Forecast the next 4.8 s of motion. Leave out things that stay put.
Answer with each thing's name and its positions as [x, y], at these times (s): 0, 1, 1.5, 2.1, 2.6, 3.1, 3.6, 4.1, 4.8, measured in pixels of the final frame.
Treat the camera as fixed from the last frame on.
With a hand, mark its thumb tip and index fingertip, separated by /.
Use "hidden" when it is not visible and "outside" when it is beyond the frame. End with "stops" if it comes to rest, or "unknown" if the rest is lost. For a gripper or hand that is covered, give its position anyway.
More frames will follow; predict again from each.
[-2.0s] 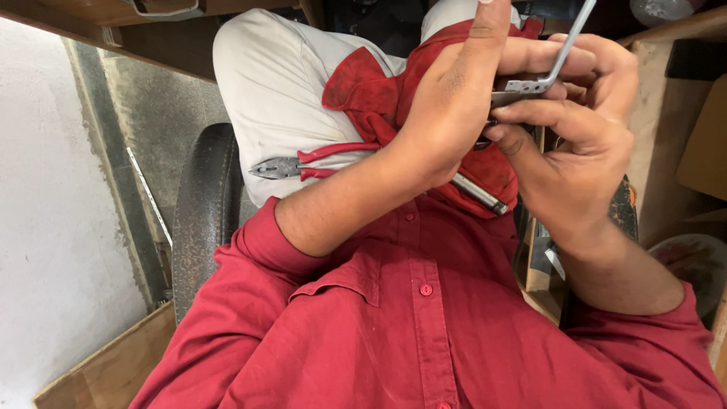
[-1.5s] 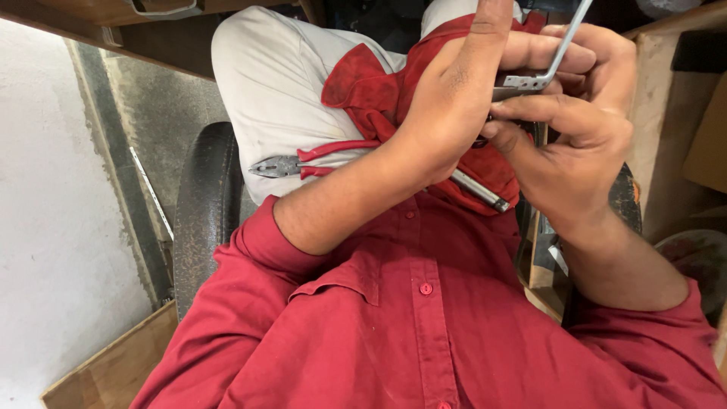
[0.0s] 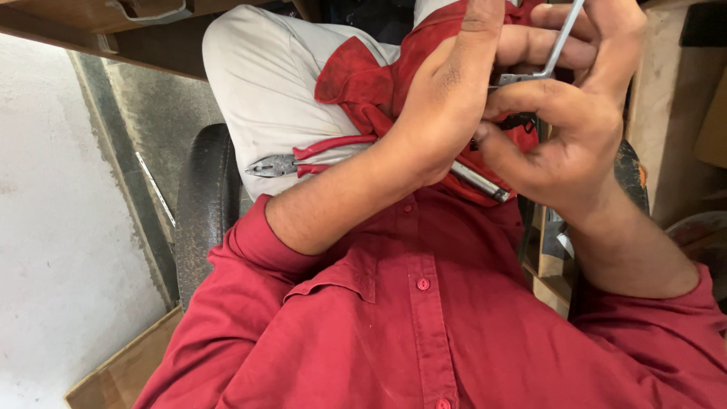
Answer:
metal laptop hinge with long arm: [520, 80] [380, 60] [307, 38] [339, 43] [389, 145] [412, 86] [443, 106] [445, 109] [457, 123]
small metal nut: hidden hidden hidden hidden [487, 198] [451, 143] [433, 141] hidden hidden
left hand: outside/[573, 63] outside/[428, 2] outside outside [145, 88]/[478, 142] [246, 154]/[467, 24] [291, 202]/[501, 63] [310, 211]/[511, 57] [301, 169]/[516, 95]
right hand: [482, 115]/[494, 108] outside unknown

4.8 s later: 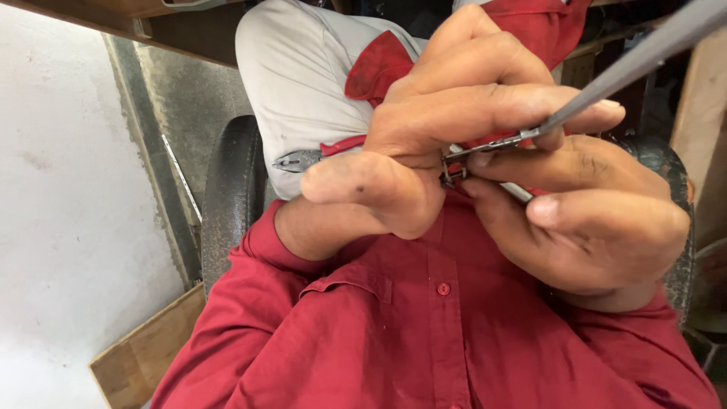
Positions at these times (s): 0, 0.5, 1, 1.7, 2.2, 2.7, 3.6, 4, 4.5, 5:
metal laptop hinge with long arm: [505, 142] [508, 147] [517, 161] [515, 158] [522, 155] [518, 139] [524, 142] [510, 156] [514, 172] [512, 176]
left hand: [342, 186]/[574, 115] [301, 182]/[583, 118] [598, 130]/[578, 152] [538, 135]/[546, 162] [526, 165]/[560, 156] [411, 133]/[578, 117] [436, 117]/[583, 122] [347, 184]/[587, 120] [336, 213]/[586, 145] [355, 196]/[577, 156]
right hand: [465, 177]/[530, 182] [473, 189]/[504, 219] [498, 194]/[491, 250] [483, 185]/[481, 230] [486, 181]/[487, 224] [470, 169]/[489, 205] [489, 167]/[479, 203] [481, 190]/[504, 221] [489, 204]/[504, 233] [484, 206]/[496, 239]

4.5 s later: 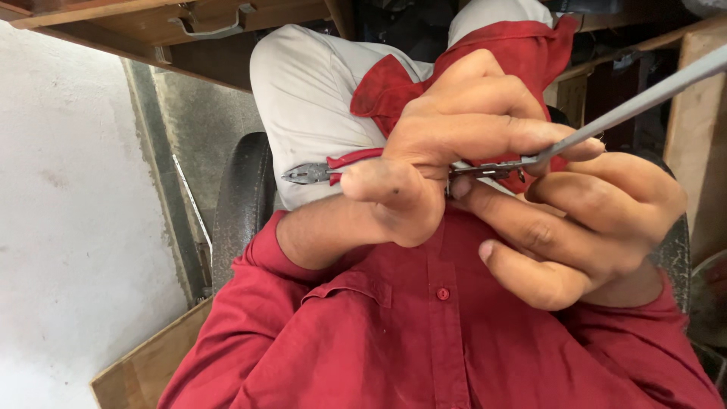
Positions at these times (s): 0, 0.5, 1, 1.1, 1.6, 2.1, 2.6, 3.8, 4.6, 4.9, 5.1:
metal laptop hinge with long arm: [502, 167] [500, 170] [471, 140] [466, 136] [474, 138] [482, 153] [475, 156] [513, 126] [543, 129] stops
left hand: [341, 193]/[567, 144] [357, 177]/[561, 154] [341, 105]/[505, 124] [332, 73]/[517, 121] [361, 59]/[525, 122] [416, 55]/[546, 138] [375, 67]/[495, 114] [476, 128]/[473, 98] [477, 138]/[476, 116] [482, 134]/[480, 109] [478, 126]/[477, 103]
right hand: [483, 202]/[497, 227] [477, 202]/[489, 231] [442, 184]/[478, 209] [439, 188]/[474, 201] [513, 124]/[543, 40] [510, 132]/[525, 104] [496, 152]/[522, 114] [523, 147]/[551, 127] [514, 131]/[567, 95] [517, 129]/[554, 111] [530, 134]/[546, 106]

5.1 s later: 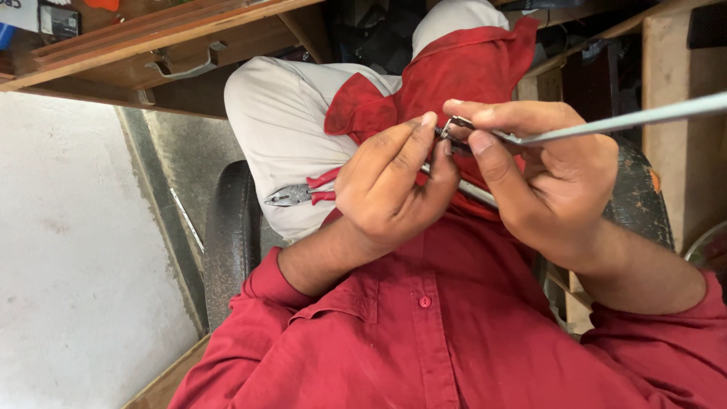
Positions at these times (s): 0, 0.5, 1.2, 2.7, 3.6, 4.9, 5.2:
metal laptop hinge with long arm: [498, 134] [492, 139] [459, 107] [461, 121] [488, 134] [513, 139] [496, 135]
left hand: [437, 134]/[429, 114] [432, 142]/[421, 124] [424, 116]/[416, 81] [416, 108]/[414, 81] [433, 134]/[420, 128] [477, 156]/[481, 153] [472, 154]/[470, 146]
right hand: [484, 137]/[493, 110] [479, 144]/[499, 118] [486, 122]/[479, 68] [506, 134]/[498, 72] [555, 136]/[557, 81] [544, 112]/[559, 47] [520, 110]/[526, 48]

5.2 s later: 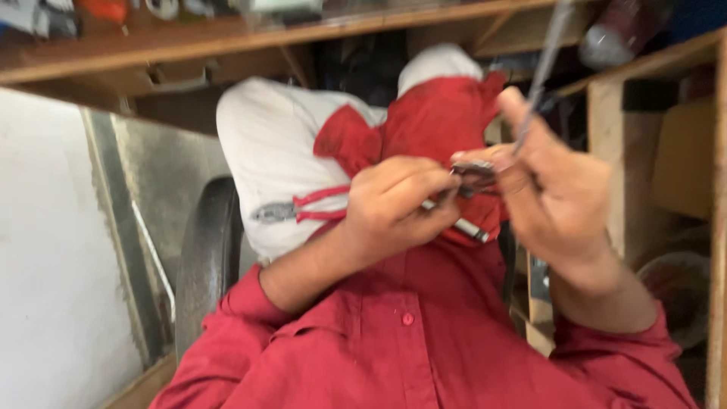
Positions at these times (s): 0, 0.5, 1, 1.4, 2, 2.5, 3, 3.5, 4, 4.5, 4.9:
metal laptop hinge with long arm: [477, 169] [468, 244] [459, 233] [471, 237] [475, 235] [473, 221] [451, 206] [443, 205] [456, 211] [463, 204] [465, 204]
left hand: [455, 184]/[455, 177] [430, 260]/[427, 250] [416, 252]/[428, 233] [429, 269]/[418, 248] [424, 255]/[408, 246] [422, 240]/[410, 229] [412, 209]/[404, 186] [409, 201]/[405, 188] [419, 217]/[425, 205] [423, 213]/[426, 204] [427, 213]/[426, 204]
right hand: [498, 150]/[504, 100] [496, 227]/[491, 197] [491, 222]/[494, 193] [511, 231]/[539, 192] [525, 237]/[568, 216] [523, 217]/[573, 211] [479, 220]/[518, 211] [451, 217]/[483, 198] [462, 227]/[493, 194] [470, 213]/[503, 189] [476, 215]/[511, 182]

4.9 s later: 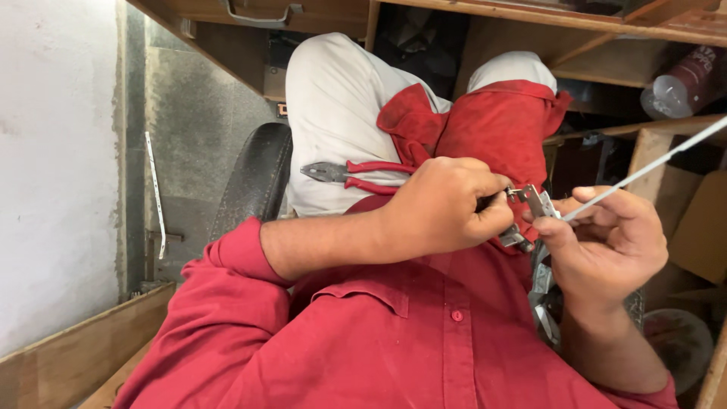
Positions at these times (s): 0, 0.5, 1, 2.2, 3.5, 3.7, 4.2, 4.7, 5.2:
metal laptop hinge with long arm: [541, 204] [541, 203] [542, 221] [543, 145] outside outside [436, 25] [435, 33] [475, 65]
small metal nut: hidden hidden hidden hidden hidden outside [600, 84] [552, 74] [527, 105]
left hand: [504, 203]/[502, 195] [504, 202]/[498, 198] [504, 209]/[506, 203] [499, 146]/[506, 152] [370, 12]/[388, 18] [379, 19]/[395, 29] [391, 52]/[414, 58] [395, 53]/[420, 58] [425, 74]/[433, 65]
right hand: [545, 218]/[590, 195] [544, 213]/[587, 195] [620, 259]/[611, 198] [496, 138]/[503, 127] outside outside [622, 97]/[590, 105] [578, 96]/[557, 102] [532, 124]/[539, 110]

